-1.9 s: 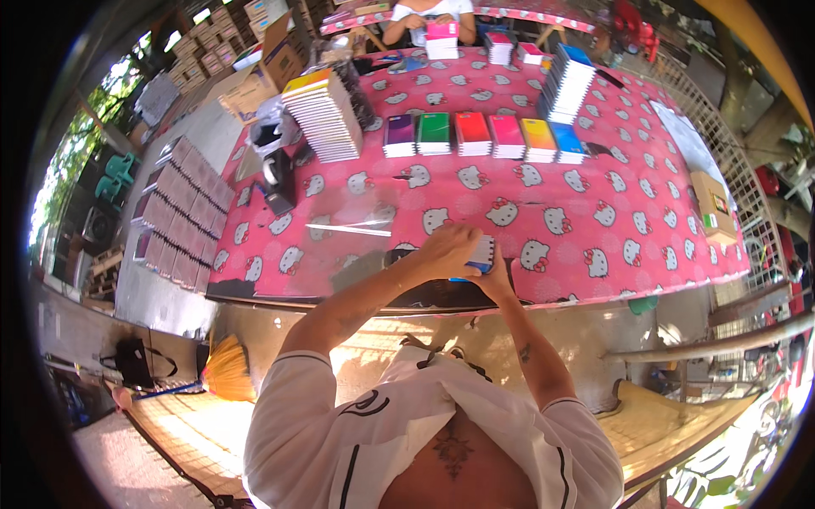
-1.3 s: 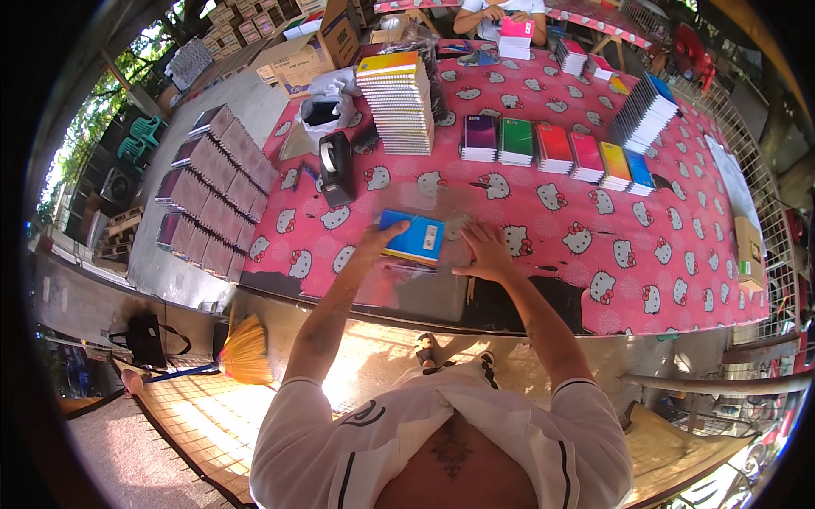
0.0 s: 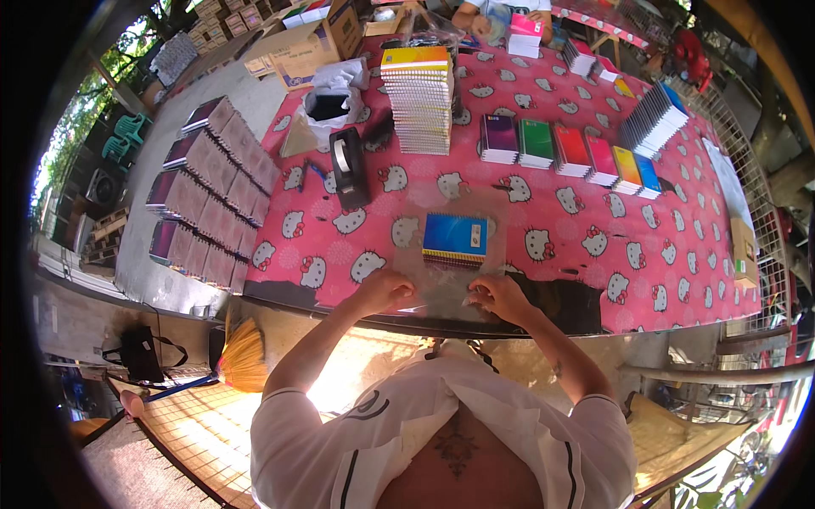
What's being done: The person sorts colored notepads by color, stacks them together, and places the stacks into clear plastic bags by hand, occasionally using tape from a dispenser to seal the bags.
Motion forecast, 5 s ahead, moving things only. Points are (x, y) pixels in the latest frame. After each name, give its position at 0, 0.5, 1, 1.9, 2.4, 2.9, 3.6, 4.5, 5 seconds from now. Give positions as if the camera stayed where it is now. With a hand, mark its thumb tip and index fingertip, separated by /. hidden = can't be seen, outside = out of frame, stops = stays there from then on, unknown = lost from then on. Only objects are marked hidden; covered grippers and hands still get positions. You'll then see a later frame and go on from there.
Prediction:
clear plastic wrapper: (448, 265) (456, 240) (458, 225) (463, 233) (461, 237) (451, 237) (451, 237) (462, 233) (455, 234)
left hand: (411, 295)/(413, 288) (410, 240)/(414, 242) (453, 190)/(451, 189) (450, 234)/(453, 228) (448, 250)/(454, 239) (399, 243)/(395, 224) (362, 210)/(360, 210) (429, 245)/(429, 230) (355, 182)/(353, 185)
right hand: (476, 295)/(477, 290) (499, 238)/(504, 230) (432, 279)/(439, 252) (437, 277)/(438, 252) (449, 270)/(454, 240) (462, 265)/(463, 242) (464, 265)/(466, 247) (488, 188)/(477, 209) (478, 235)/(477, 218)

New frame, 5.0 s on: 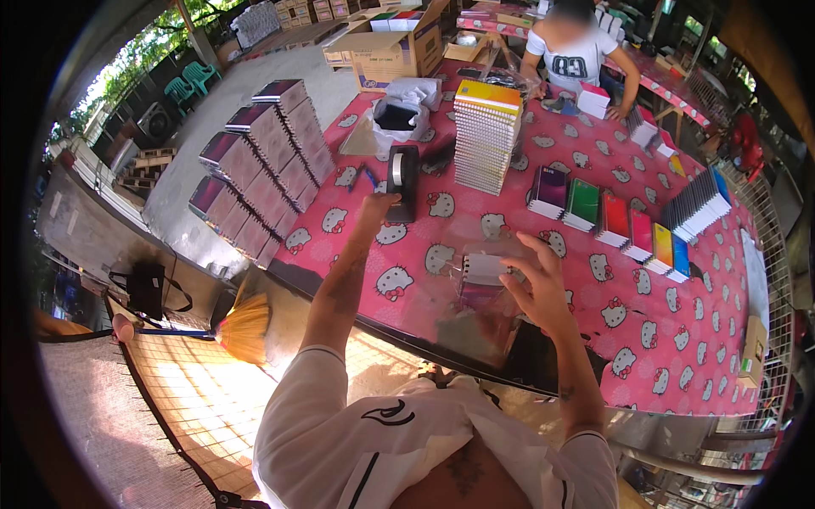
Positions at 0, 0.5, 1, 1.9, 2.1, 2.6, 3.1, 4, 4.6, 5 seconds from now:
stack of spiral notepads: (483, 277) (478, 281) (483, 279) (480, 276) (479, 279) (483, 278) (482, 280) (484, 278) (474, 274) (500, 272)
clear plastic wrapper: (483, 274) (474, 278) (484, 275) (483, 269) (480, 274) (483, 276) (482, 276) (484, 275) (474, 274) (502, 272)
left hand: (400, 197)/(397, 200) (433, 246)/(443, 240) (472, 258)/(479, 255) (477, 227)/(472, 221) (478, 228)/(479, 218) (472, 269)/(480, 248) (474, 271)/(478, 248) (385, 215)/(383, 215) (483, 249)/(481, 252) (482, 286)/(478, 250)
right hand: (504, 280)/(507, 263) (465, 287)/(474, 261) (495, 298)/(504, 269) (493, 247)/(486, 239) (486, 254)/(479, 248) (488, 273)/(486, 249) (487, 270)/(490, 250) (493, 265)/(502, 249) (500, 261)/(508, 250) (488, 294)/(466, 284)

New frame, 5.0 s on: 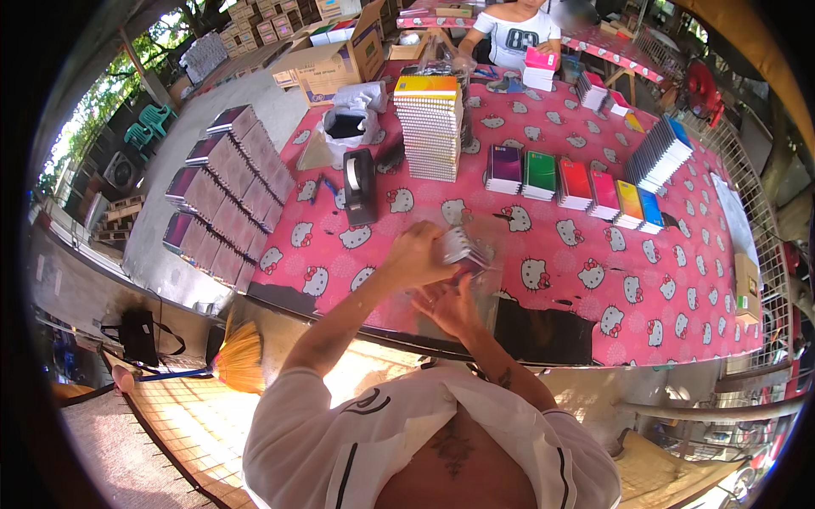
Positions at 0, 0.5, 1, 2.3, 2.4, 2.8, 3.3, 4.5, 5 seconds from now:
stack of spiral notepads: (463, 252) (454, 262) (439, 268) (450, 264) (447, 265) (448, 272) (453, 269) (446, 267) (444, 264)
clear plastic wrapper: (466, 252) (454, 258) (437, 260) (451, 252) (447, 255) (448, 267) (453, 265) (447, 265) (445, 263)
left hand: (450, 270)/(441, 236) (393, 218)/(396, 208) (349, 217)/(350, 217) (458, 235)/(448, 194) (444, 244)/(443, 216) (440, 270)/(447, 250) (454, 245)/(448, 232) (444, 245)/(440, 234) (437, 237)/(444, 235)
right hand: (458, 277)/(435, 271) (478, 232)/(481, 218) (429, 267)/(435, 249) (465, 264)/(462, 247) (461, 249)/(458, 235) (454, 276)/(454, 243) (455, 261)/(463, 236) (453, 258)/(460, 246) (457, 263)/(468, 240)

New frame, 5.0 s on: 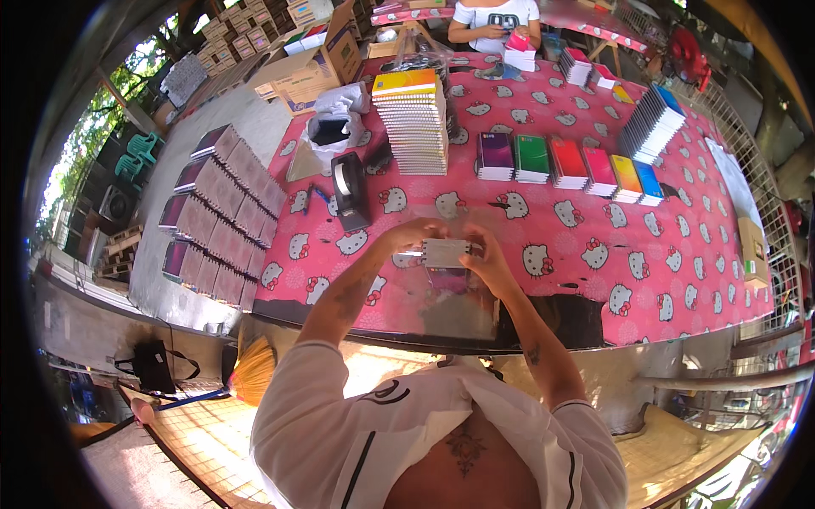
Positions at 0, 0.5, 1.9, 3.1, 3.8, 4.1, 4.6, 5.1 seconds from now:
stack of spiral notepads: (447, 261) (229, 255) hidden hidden hidden hidden hidden hidden
clear plastic wrapper: (447, 260) (228, 253) hidden hidden hidden hidden hidden hidden
blue notepad: hidden hidden (676, 189) (641, 278) stops
yellow notepad: hidden hidden (650, 173) (584, 267) stops
green notepad: hidden hidden (531, 157) (531, 157) (528, 161) (507, 160) (597, 277) (592, 300)
yellow notepad: hidden hidden hidden (660, 163) (660, 163) (660, 163) (658, 169) (636, 252)
left hand: (437, 235)/(444, 231) (229, 268)/(205, 260) (633, 193)/(644, 182) (606, 256)/(598, 246) (524, 164)/(499, 155) (502, 155)/(488, 156) (605, 283)/(620, 284) (601, 185)/(612, 173)
right hand: (459, 259)/(468, 234) (451, 284)/(451, 258) (670, 213)/(671, 204) (600, 217)/(597, 209) (534, 179)/(536, 170) (522, 179)/(522, 164) (619, 196)/(620, 182) (619, 270)/(617, 267)

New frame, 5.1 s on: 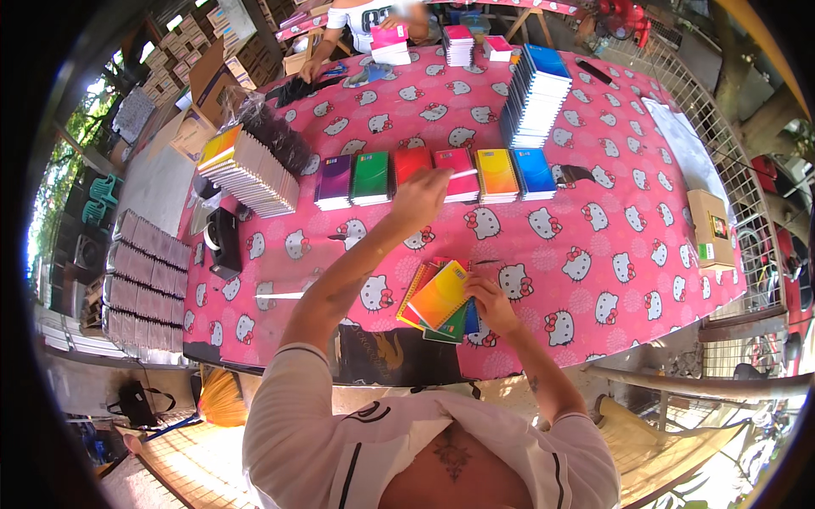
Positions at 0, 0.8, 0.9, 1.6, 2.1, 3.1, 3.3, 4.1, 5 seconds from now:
yellow notepad: (441, 295) (450, 309) (450, 309) (450, 309) (450, 309) (450, 309) (450, 309) (450, 309) hidden
pink notepad: (455, 169) (436, 290) (436, 290) (436, 290) (436, 290) (436, 290) (436, 290) (436, 290) hidden
purple notepad: (334, 177) (327, 182) (328, 181) (323, 180) (280, 232) (360, 279) (327, 289) (302, 319) hidden
green notepad: (371, 174) (371, 174) (371, 174) (371, 174) (370, 172) (443, 242) (380, 177) (362, 179) (362, 179)
purple notepad: hidden hidden hidden hidden (319, 185) (319, 185) (319, 185) (363, 243) hidden
left hand: (436, 195)/(448, 176) (327, 188)/(308, 191) (328, 189)/(307, 190) (325, 199)/(324, 182) (270, 247)/(267, 239) (342, 246)/(350, 243) (308, 265)/(315, 260) (301, 303)/(310, 287) (400, 312)/(394, 271)
right hand: (479, 290)/(470, 289) (487, 252)/(485, 242) (480, 265)/(479, 255) (516, 202)/(522, 179) (373, 195)/(364, 184) (469, 255)/(466, 241) (410, 189)/(403, 175) (391, 225)/(381, 217) (406, 315)/(431, 275)

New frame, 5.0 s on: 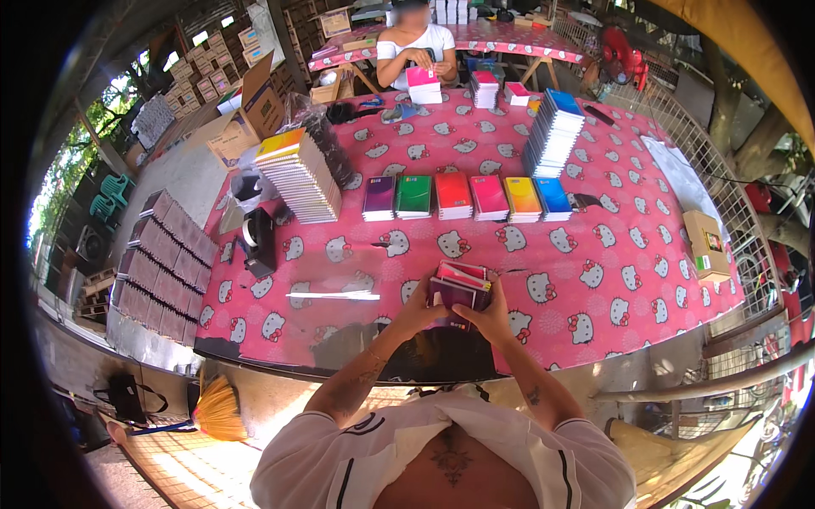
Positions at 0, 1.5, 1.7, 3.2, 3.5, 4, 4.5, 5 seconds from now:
clear plastic wrapper: (331, 303) (331, 303) (331, 303) (331, 303) (329, 320) (325, 298) (330, 298) (328, 291)
stack of spiral notepads: (458, 293) (454, 317) (456, 316) (327, 295) stops
left hand: (446, 307)/(440, 272) (465, 339)/(462, 284) (463, 339)/(464, 283) (328, 294)/(320, 290) (313, 350)/(314, 341) (301, 294)/(304, 290) (308, 294)/(311, 296) (319, 267)/(320, 266)
right hand: (452, 307)/(475, 275) (437, 324)/(457, 292) (439, 325)/(458, 293) (362, 284)/(371, 295) (360, 351)/(361, 345) (359, 297)/(365, 297) (368, 299)/(370, 306) (318, 333)/(316, 306)

